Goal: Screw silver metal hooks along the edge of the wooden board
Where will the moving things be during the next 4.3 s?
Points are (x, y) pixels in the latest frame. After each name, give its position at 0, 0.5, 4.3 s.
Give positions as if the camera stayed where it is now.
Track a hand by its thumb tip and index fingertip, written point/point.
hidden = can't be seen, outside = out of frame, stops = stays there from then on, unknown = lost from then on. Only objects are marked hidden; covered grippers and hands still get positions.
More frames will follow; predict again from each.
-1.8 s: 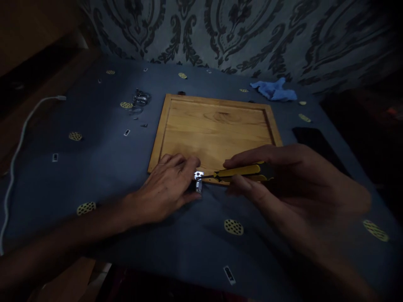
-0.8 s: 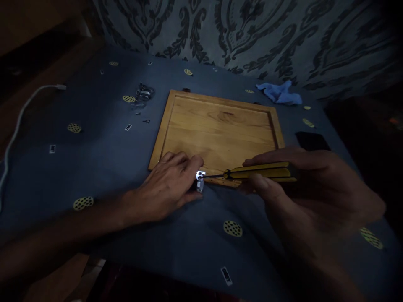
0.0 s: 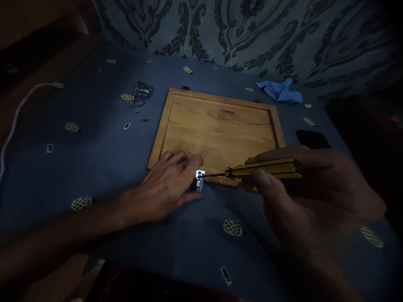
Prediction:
yellow and black screwdriver: (253, 170) (251, 175) (254, 179)
right hand: (238, 166)/(264, 164) (240, 171)/(260, 171) (237, 185)/(246, 178)

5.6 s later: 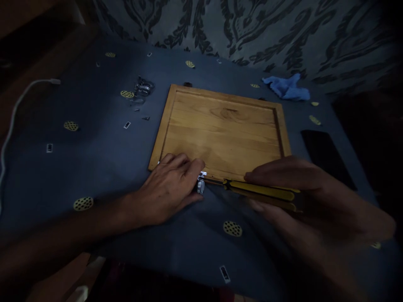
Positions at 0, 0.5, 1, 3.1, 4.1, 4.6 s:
yellow and black screwdriver: (252, 190) (253, 190) (254, 190) (255, 193) (268, 188) (254, 184)

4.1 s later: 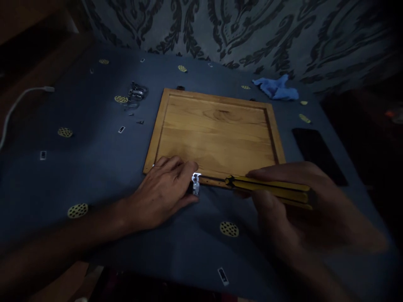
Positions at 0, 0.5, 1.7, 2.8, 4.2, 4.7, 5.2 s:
yellow and black screwdriver: (257, 186) (243, 184) (235, 171) (265, 180) (240, 179) (283, 193) (248, 180)
right hand: (242, 186)/(246, 176) (229, 184)/(234, 177) (218, 168)/(230, 170) (251, 173)/(275, 173) (224, 179)/(228, 169) (236, 188)/(246, 178) (234, 175)/(241, 168)

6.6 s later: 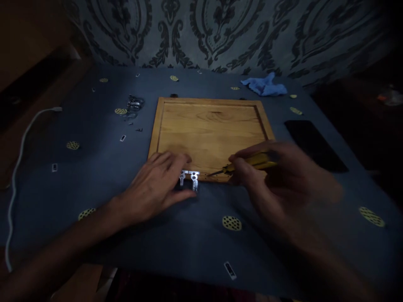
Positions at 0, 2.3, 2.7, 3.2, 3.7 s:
yellow and black screwdriver: (242, 165) (181, 149) (153, 118) (147, 120) (194, 114)
left hand: (193, 190)/(191, 167) (164, 156)/(170, 157) (142, 131)/(141, 143) (145, 129)/(143, 136) (184, 116)/(184, 110)
right hand: (231, 161)/(234, 161) (217, 158)/(215, 144) (223, 159)/(215, 155) (222, 160)/(214, 159) (222, 160)/(213, 160)

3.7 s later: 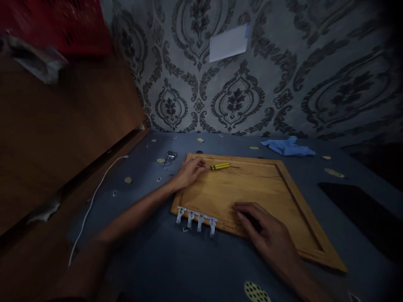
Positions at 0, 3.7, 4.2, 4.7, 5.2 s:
left hand: (206, 168)/(206, 163) (163, 161)/(162, 158) (173, 154)/(172, 152) (169, 154)/(168, 154) (166, 158)/(166, 159)

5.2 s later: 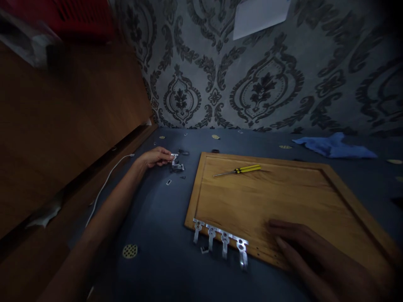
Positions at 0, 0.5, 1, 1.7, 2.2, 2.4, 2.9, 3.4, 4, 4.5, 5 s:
silver metal hook: (174, 159) (169, 172) (173, 178) (177, 175) (177, 175) (178, 175) (172, 164) (174, 170) hidden hidden (258, 272)
left hand: (175, 158)/(175, 158) (169, 170)/(166, 173) (168, 184)/(166, 185) (178, 162)/(176, 160) (175, 179)/(175, 175) (176, 178)/(177, 176) (171, 161)/(170, 161) (173, 161)/(171, 164) (190, 185)/(194, 186) unknown
right hand: (279, 243)/(268, 232) (277, 240)/(267, 232) (278, 242)/(268, 232) (279, 241)/(268, 231) (278, 243)/(266, 232) (278, 242)/(267, 232) (277, 243)/(267, 232) (274, 240)/(265, 232) (278, 240)/(268, 238) (257, 301)/(250, 288) outside

